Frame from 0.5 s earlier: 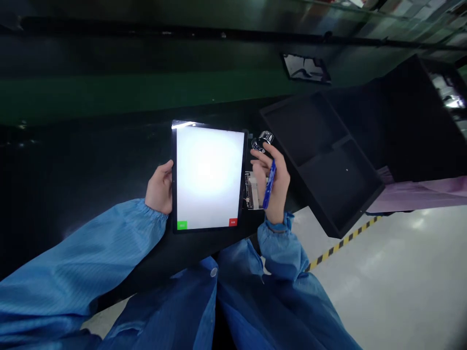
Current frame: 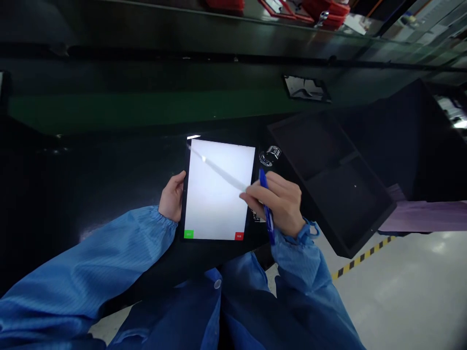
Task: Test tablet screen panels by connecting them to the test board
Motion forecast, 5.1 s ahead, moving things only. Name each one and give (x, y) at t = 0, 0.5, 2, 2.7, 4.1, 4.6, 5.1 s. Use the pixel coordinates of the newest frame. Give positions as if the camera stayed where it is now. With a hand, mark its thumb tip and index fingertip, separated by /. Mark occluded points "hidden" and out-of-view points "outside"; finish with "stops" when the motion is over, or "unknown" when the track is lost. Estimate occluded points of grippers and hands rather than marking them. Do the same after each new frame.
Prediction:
tablet screen panel: (218, 191) (229, 207) (232, 207) (219, 195) (206, 191) (193, 182) (179, 171)
blue pen: (266, 206) (329, 223) (274, 158) (238, 207) (263, 212) (253, 209) (276, 173)
clear protective film: (220, 173) (245, 187) (191, 130) (221, 192) (208, 186) stops
left hand: (186, 171)/(198, 174) (202, 181)/(213, 185) (199, 175)/(215, 176) (194, 174)/(208, 174) (177, 176)/(175, 170) unknown
right hand: (242, 188)/(246, 194) (270, 206)/(285, 222) (265, 141)/(252, 136) (217, 227)/(215, 184) (252, 211)/(254, 208) (249, 207)/(250, 204) (272, 162)/(272, 149)

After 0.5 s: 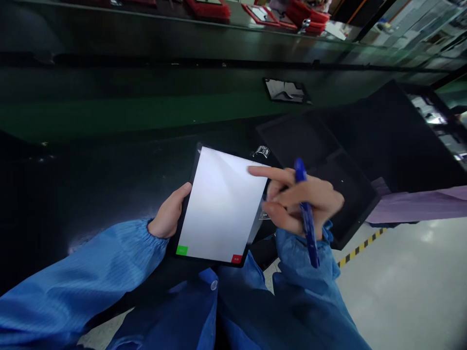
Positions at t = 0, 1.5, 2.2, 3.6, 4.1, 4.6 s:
tablet screen panel: (221, 206) (224, 206) (212, 195) (199, 193) (186, 184) (171, 174)
blue pen: (306, 212) (263, 156) (229, 205) (255, 210) (246, 207) (266, 171)
clear protective film: (232, 185) (181, 133) (213, 192) (200, 187) stops
left hand: (193, 182)/(204, 185) (190, 177)/(206, 177) (185, 176)/(200, 175) (169, 178)/(167, 174) unknown
right hand: (253, 200)/(269, 215) (252, 141)/(241, 137) (209, 226)/(206, 184) (245, 209)/(246, 206) (242, 206)/(242, 202) (262, 161)/(261, 148)

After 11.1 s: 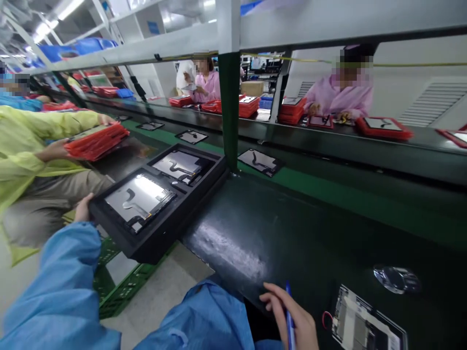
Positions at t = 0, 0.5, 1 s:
blue pen: (290, 317) (240, 306) (318, 286)
right hand: (269, 297)/(262, 285) (223, 290)/(241, 250) (305, 267)/(316, 251)

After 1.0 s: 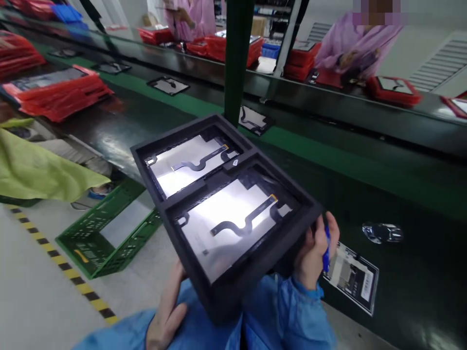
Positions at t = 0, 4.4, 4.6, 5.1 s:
tablet screen panel: (192, 160) outside outside (398, 190)
black foam tray with two compartments: (219, 194) hidden outside outside
blue pen: (326, 245) hidden outside outside
left hand: (176, 296)/(182, 266) outside outside (400, 190)/(386, 177)

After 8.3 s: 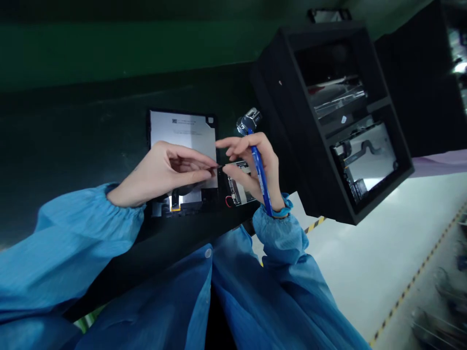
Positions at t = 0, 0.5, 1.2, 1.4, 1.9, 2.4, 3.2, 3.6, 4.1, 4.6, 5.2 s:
tablet screen panel: (182, 160) (182, 160) (182, 160) (182, 160) (182, 160) (182, 160) (182, 160) (182, 160) (182, 160) (205, 158) (191, 171)
blue pen: (261, 180) (250, 191) (249, 191) (249, 191) (249, 191) (249, 191) (249, 191) (243, 190) (233, 196) (276, 183) (254, 193)
left hand: (213, 176)/(218, 166) (225, 181)/(223, 177) (223, 182)/(222, 181) (222, 183)/(221, 182) (221, 184)/(221, 183) (220, 184)/(221, 184) (221, 184)/(222, 184) (222, 184)/(223, 185) (146, 190)/(139, 166) (154, 99)/(207, 119) (163, 156)/(179, 157)
right hand: (224, 167)/(236, 158) (233, 180)/(235, 169) (234, 179)/(236, 168) (234, 179)/(236, 169) (234, 179)/(236, 169) (234, 179)/(237, 169) (234, 179)/(236, 169) (229, 175)/(238, 163) (216, 215)/(221, 156) (242, 196)/(251, 127) (234, 170)/(231, 140)

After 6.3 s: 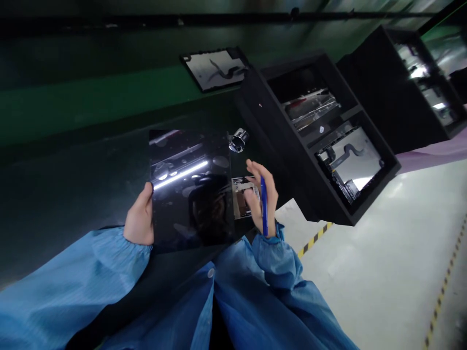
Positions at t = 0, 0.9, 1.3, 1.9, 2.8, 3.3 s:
tablet screen panel: (193, 190) (195, 189) (194, 188) (203, 193) (205, 202) hidden
blue pen: (264, 205) (246, 215) (240, 218) (267, 180) (265, 219) (257, 186)
clear protective film: (191, 185) (191, 185) (191, 185) (204, 189) (202, 200) (146, 170)
left hand: (154, 183)/(151, 176) (156, 186)/(170, 178) (154, 186)/(170, 182) (164, 191)/(183, 190) (174, 192)/(196, 195) unknown
right hand: (242, 190)/(251, 166) (223, 203)/(245, 169) (216, 208)/(243, 171) (248, 147)/(247, 156) (207, 189)/(221, 205) (228, 186)/(249, 154)

